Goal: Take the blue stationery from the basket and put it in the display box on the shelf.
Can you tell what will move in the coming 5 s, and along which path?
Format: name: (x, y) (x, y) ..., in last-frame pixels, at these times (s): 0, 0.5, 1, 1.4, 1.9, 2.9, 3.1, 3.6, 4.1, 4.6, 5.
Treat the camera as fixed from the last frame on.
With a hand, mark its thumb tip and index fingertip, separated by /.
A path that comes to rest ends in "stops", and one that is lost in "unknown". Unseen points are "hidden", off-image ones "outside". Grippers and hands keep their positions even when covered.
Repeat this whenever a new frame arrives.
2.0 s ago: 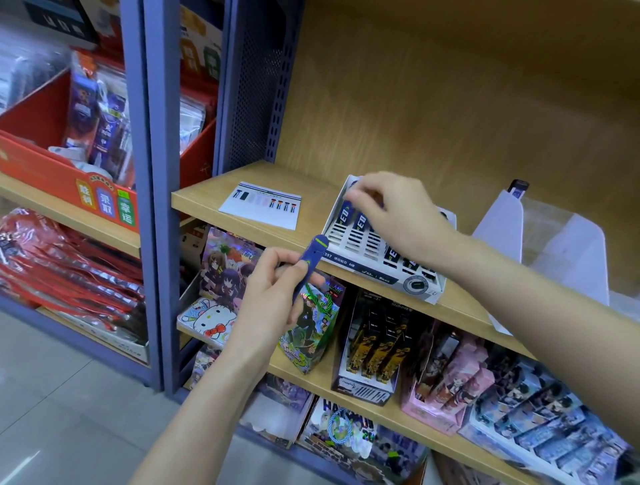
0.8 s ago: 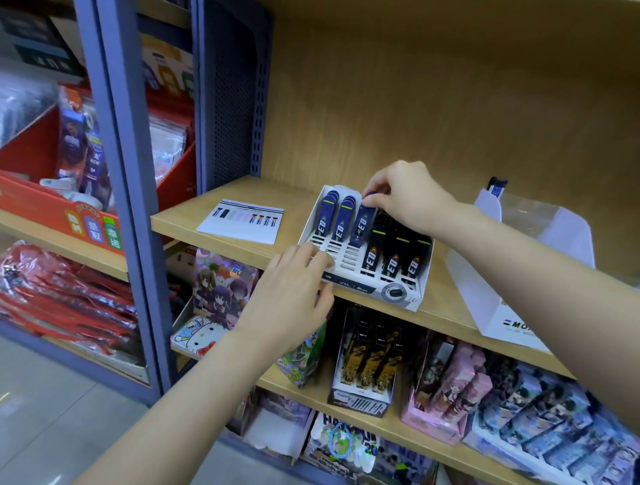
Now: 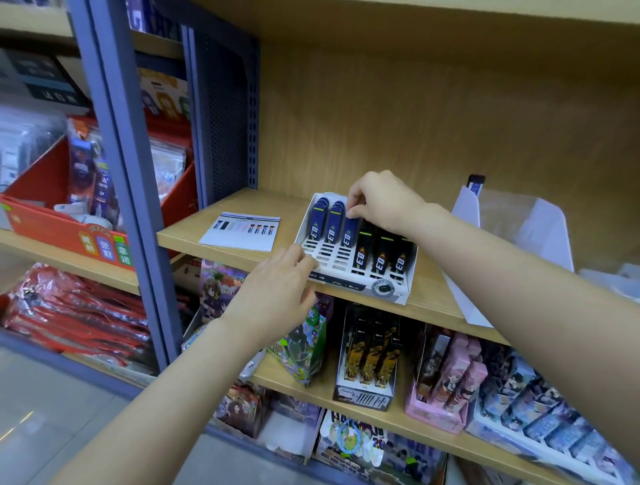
left hand: (319, 275)/(322, 255) (330, 411)/(325, 407) outside outside outside outside outside outside outside outside outside
right hand: (348, 212)/(348, 212) (392, 332)/(387, 332) outside outside outside outside outside outside outside outside outside

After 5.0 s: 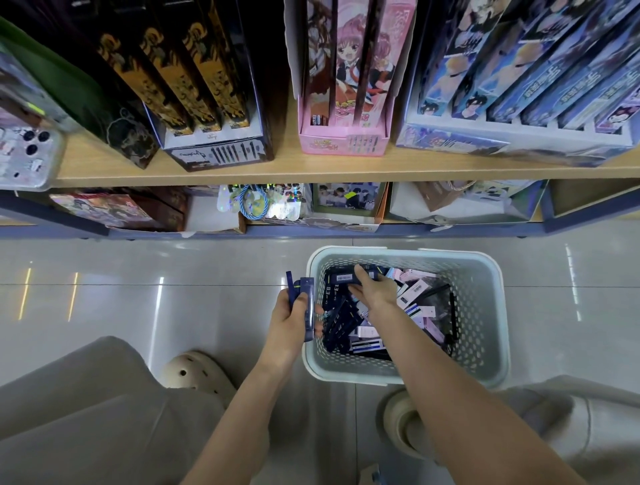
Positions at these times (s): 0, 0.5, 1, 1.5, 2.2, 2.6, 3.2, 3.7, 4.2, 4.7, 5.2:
bunch of blue pencil lead cases: (302, 303) (300, 300) (309, 300) (269, 295) hidden hidden hidden hidden hidden hidden hidden
dark navy flat lead case: hidden hidden (388, 268) (426, 290) (224, 168) hidden hidden hidden hidden hidden hidden
blue pencil lead case: hidden (356, 298) (361, 296) (325, 294) hidden hidden hidden hidden hidden hidden hidden
left hand: (302, 292)/(311, 291) (320, 294)/(314, 303) (346, 308)/(343, 311) (327, 304)/(324, 327) unknown
right hand: (355, 269)/(364, 275) (369, 283)/(360, 281) (380, 274)/(365, 255) (427, 267)/(415, 257) unknown

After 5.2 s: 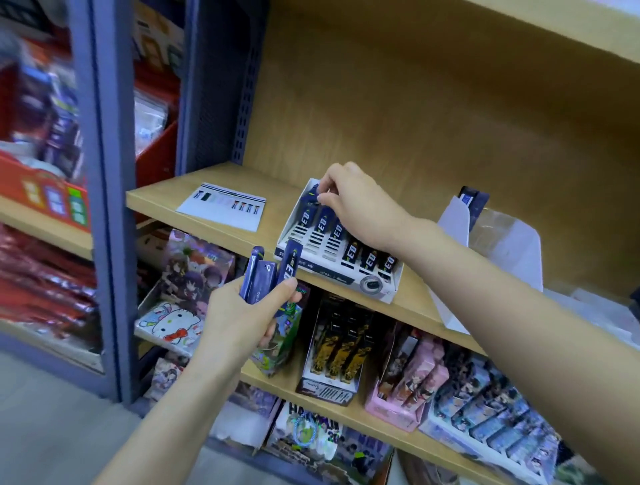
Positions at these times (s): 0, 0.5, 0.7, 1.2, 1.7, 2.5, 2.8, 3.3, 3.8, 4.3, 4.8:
bunch of blue pencil lead cases: (260, 279) (247, 273) (246, 274) (248, 277) (273, 282) (255, 294) (263, 300) (269, 288) (270, 286) (259, 272) (273, 287)
blue pencil lead case: (289, 267) (272, 262) (270, 262) (272, 266) (315, 280) (360, 203) (341, 212) (327, 210) (327, 217) stops
dark navy flat lead case: hidden hidden hidden hidden hidden hidden hidden hidden (282, 284) (287, 273) (324, 283)
left hand: (290, 278)/(293, 293) (277, 272)/(280, 285) (276, 272)/(279, 285) (278, 276)/(279, 286) (309, 291)/(312, 305) (269, 266)/(279, 294) (268, 279)/(278, 298) (279, 268)/(279, 288) (281, 275)/(287, 280) (280, 265)/(278, 271) (299, 263)/(307, 280)
right hand: (317, 194)/(319, 197) (309, 197)/(309, 190) (303, 204)/(302, 204) (312, 190)/(311, 186) (309, 274)/(303, 273) (361, 187)/(361, 188) (340, 191)/(340, 193) (325, 190)/(330, 185) (321, 211)/(326, 198) (300, 227)/(307, 249) (336, 289)/(337, 287)

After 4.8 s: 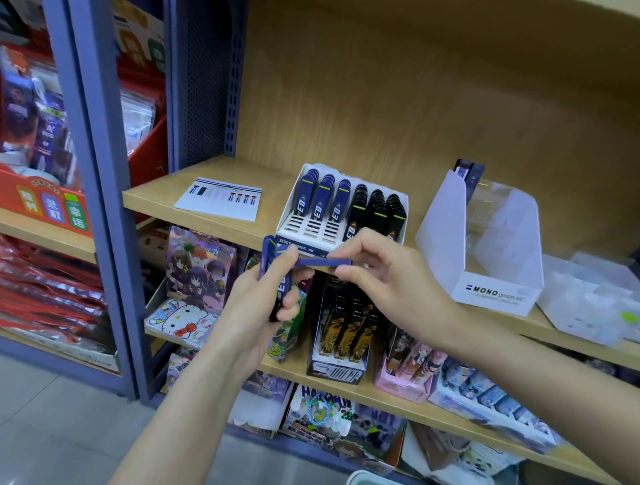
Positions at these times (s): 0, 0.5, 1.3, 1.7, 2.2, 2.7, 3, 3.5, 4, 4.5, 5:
bunch of blue pencil lead cases: (274, 272) (341, 273) (403, 271) (404, 266) (404, 268) (395, 279) (398, 284) (332, 262) (280, 250) (278, 248) (272, 256)
dark navy flat lead case: (322, 262) (379, 298) (527, 191) (498, 166) (477, 184) stops
blue pencil lead case: hidden hidden hidden hidden hidden (385, 270) (387, 275) (394, 228) (340, 199) (340, 204) (339, 204)
left hand: (297, 247)/(306, 263) (371, 282)/(367, 286) (420, 270)/(424, 289) (420, 263)/(424, 283) (420, 266)/(427, 282) (407, 272)/(423, 271) (412, 274)/(423, 294) (342, 262)/(348, 286) (280, 248)/(286, 272) (277, 250)/(287, 270) (269, 256)/(282, 269)
right hand: (335, 268)/(336, 266) (369, 306)/(371, 299) (529, 174)/(504, 186) (505, 153)/(507, 149) (484, 175)/(490, 162) (489, 167)/(489, 154) (434, 231)/(428, 240) (417, 208)/(418, 202) (344, 174)/(341, 176) (338, 189)/(335, 187) (333, 183)/(339, 175)

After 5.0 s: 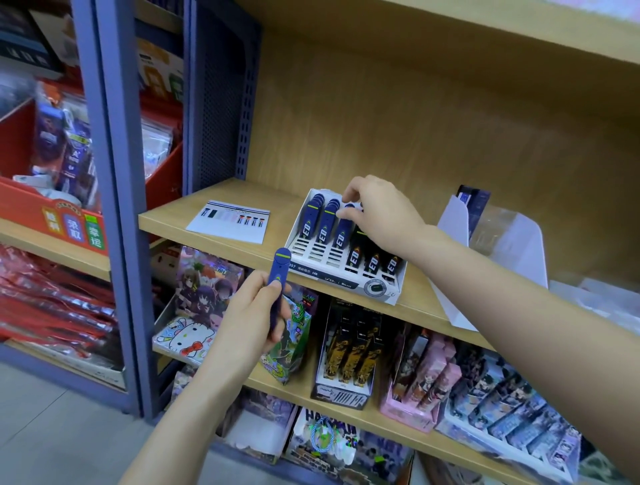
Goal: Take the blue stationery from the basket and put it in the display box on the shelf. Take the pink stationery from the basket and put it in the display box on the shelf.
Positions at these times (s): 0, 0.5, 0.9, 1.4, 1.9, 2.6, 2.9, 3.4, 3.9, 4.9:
bunch of blue pencil lead cases: (278, 280) (309, 307) (355, 218) (327, 228) (325, 229) (328, 228) (328, 228) hidden hidden hidden
left hand: (274, 280)/(287, 293) (312, 307)/(304, 309) (305, 284)/(312, 273) (313, 279)/(317, 263) (315, 278)/(318, 260) (311, 297)/(309, 286) (349, 427)/(349, 418) outside outside outside
right hand: (338, 208)/(345, 201) (311, 305)/(313, 295) (361, 206)/(360, 200) (325, 219)/(325, 215) (324, 216)/(326, 209) (356, 221)/(350, 218) (412, 396)/(404, 392) outside outside outside

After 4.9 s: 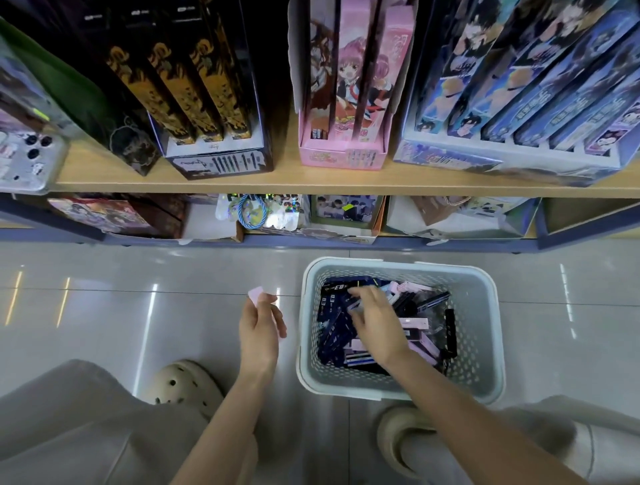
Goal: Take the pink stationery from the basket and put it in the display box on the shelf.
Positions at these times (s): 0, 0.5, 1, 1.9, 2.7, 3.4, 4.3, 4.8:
pink pencil lead case: (257, 297) (279, 304) (288, 303) hidden hidden hidden hidden hidden
dark lead case with barcode: hidden hidden (343, 294) (278, 326) (295, 316) (227, 331) hidden hidden
pair of blue pencil lead cases: hidden hidden hidden hidden (324, 307) (281, 319) hidden hidden
left hand: (262, 294)/(278, 302) (281, 301)/(297, 310) (311, 293)/(310, 309) (281, 302)/(280, 313) (333, 294)/(322, 308) (286, 281)/(250, 331) unknown
right hand: (353, 312)/(349, 292) (346, 299)/(345, 274) (342, 300)/(342, 293) (318, 305)/(330, 319) (322, 314)/(315, 314) (376, 374)/(373, 311) unknown

